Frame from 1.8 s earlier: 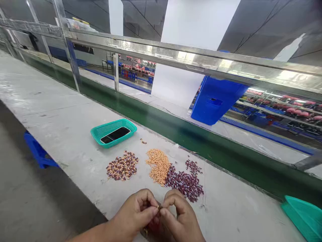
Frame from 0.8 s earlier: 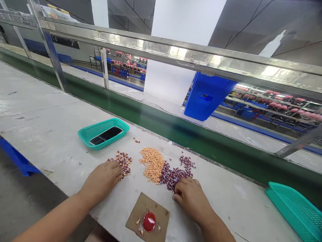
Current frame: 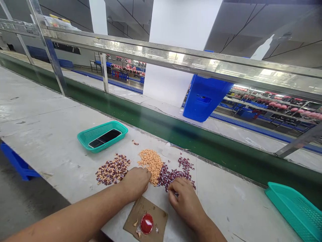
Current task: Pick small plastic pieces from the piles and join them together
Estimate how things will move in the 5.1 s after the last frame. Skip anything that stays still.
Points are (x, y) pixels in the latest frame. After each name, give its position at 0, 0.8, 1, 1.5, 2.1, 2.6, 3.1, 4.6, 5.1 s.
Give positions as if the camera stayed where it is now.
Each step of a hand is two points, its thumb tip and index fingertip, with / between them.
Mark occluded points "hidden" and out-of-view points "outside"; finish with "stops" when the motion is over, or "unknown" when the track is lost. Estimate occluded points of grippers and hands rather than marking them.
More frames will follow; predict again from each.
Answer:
small orange plastic piece: hidden hidden (146, 189) (143, 193) (144, 198) (150, 207) (150, 205) hidden hidden
small purple plastic piece: hidden (159, 203) (159, 202) (159, 203) (156, 205) (153, 207) (153, 205) hidden hidden
left hand: (146, 181)/(148, 183) (157, 194)/(151, 195) (150, 189)/(145, 193) (145, 193)/(141, 196) (145, 199)/(142, 201) (153, 207)/(150, 213) (153, 205)/(150, 211) (141, 175)/(141, 179) (150, 194)/(149, 197)
right hand: (173, 191)/(169, 194) (158, 202)/(160, 207) (157, 200)/(161, 204) (158, 201)/(158, 202) (155, 217)/(151, 222) (157, 205)/(156, 210) (155, 205)/(155, 211) (172, 191)/(169, 195) (163, 206)/(161, 208)

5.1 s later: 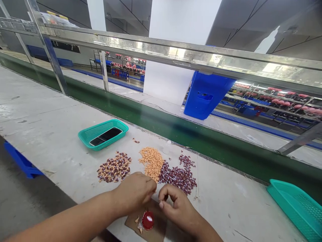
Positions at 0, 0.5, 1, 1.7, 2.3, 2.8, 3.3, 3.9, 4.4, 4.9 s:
small orange plastic piece: hidden (158, 198) (153, 205) (149, 205) (151, 205) (152, 204) (141, 187) hidden hidden hidden
small purple plastic piece: hidden hidden hidden (155, 205) (154, 204) (154, 203) (143, 186) hidden hidden hidden
left hand: (150, 191)/(150, 195) (153, 202)/(158, 202) (148, 210)/(153, 208) (153, 207)/(148, 206) (154, 207)/(149, 206) (153, 206)/(149, 209) (138, 189)/(140, 192) (146, 179)/(146, 182) (150, 178)/(150, 181) (149, 182)/(152, 185)
right hand: (164, 204)/(161, 205) (160, 216)/(162, 215) (153, 222)/(157, 223) (159, 205)/(158, 209) (157, 205)/(157, 208) (156, 205)/(156, 209) (177, 178)/(173, 175) (167, 188)/(167, 191) (168, 191)/(165, 194) (168, 194)/(166, 196)

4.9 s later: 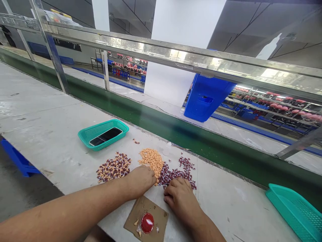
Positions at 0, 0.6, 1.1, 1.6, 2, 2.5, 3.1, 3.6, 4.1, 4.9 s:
small orange plastic piece: hidden (160, 195) (146, 195) (143, 203) (149, 210) (149, 210) (150, 211) (150, 212) (151, 213) hidden
small purple plastic piece: hidden (162, 195) (159, 200) (155, 205) (152, 210) (151, 209) (152, 210) (151, 211) hidden hidden
left hand: (149, 184)/(151, 187) (164, 197)/(162, 199) (150, 199)/(145, 200) (146, 205)/(143, 208) (153, 211)/(149, 216) (151, 211)/(149, 215) (151, 212)/(146, 217) (152, 212)/(147, 219) (151, 215)/(147, 222) (133, 172)/(134, 175)
right hand: (168, 196)/(165, 198) (162, 196)/(163, 200) (155, 213)/(155, 217) (154, 218)/(151, 222) (155, 209)/(155, 214) (153, 210)/(153, 215) (153, 213)/(153, 217) (152, 214)/(153, 220) (152, 217)/(152, 222) (171, 196)/(168, 199)

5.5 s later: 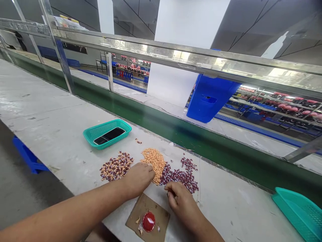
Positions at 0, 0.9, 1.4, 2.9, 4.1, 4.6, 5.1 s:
small orange plastic piece: hidden (156, 199) (146, 198) (153, 206) hidden hidden hidden
left hand: (152, 178)/(152, 183) (151, 202)/(157, 205) (150, 201)/(146, 201) (155, 208)/(152, 211) (146, 174)/(147, 178) (152, 186)/(156, 189) (164, 199)/(162, 200)
right hand: (171, 194)/(164, 194) (157, 205)/(158, 208) (155, 217)/(152, 222) (155, 208)/(154, 211) (171, 187)/(168, 190) (163, 192)/(162, 195) (168, 195)/(165, 197)

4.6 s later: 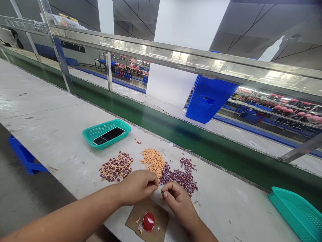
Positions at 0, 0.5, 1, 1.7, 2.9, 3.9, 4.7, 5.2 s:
small orange plastic piece: hidden (162, 195) (144, 189) (151, 209) (152, 207) (152, 209) (140, 188) (153, 209)
small purple plastic piece: (163, 194) (165, 195) (161, 205) (152, 222) (155, 206) (154, 209) (142, 188) (154, 210)
left hand: (152, 186)/(156, 190) (164, 199)/(162, 200) (150, 191)/(143, 195) (155, 213)/(151, 209) (154, 207)/(150, 213) (154, 210)/(149, 212) (143, 190)/(139, 192) (152, 210)/(150, 214)
right hand: (162, 193)/(162, 195) (168, 195)/(165, 197) (159, 213)/(155, 215) (153, 224)/(154, 226) (158, 209)/(157, 212) (155, 212)/(156, 214) (172, 188)/(170, 183) (157, 208)/(155, 214)

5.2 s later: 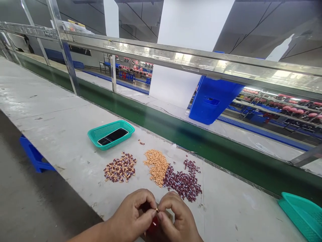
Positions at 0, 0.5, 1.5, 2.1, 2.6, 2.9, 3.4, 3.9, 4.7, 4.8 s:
small orange plastic piece: hidden hidden hidden hidden (164, 198) (165, 200) (152, 199) (151, 207) (156, 212) (156, 212)
small purple plastic piece: hidden hidden hidden (169, 196) (167, 201) (167, 205) (163, 208) (159, 210) stops
left hand: (156, 211)/(154, 215) (154, 214)/(152, 218) (139, 174)/(143, 176) (151, 178)/(152, 182) (162, 200)/(164, 202) (170, 203)/(163, 204) (155, 202)/(149, 200) (154, 211)/(150, 212) (157, 217)/(154, 218) (157, 215)/(154, 217)
right hand: (161, 210)/(159, 216) (159, 211)/(159, 218) (182, 194)/(177, 198) (174, 198)/(172, 200) (168, 202)/(169, 201) (170, 206)/(170, 205) (163, 218)/(159, 221) (161, 210)/(163, 214) (161, 213)/(163, 217) (160, 214)/(162, 217)

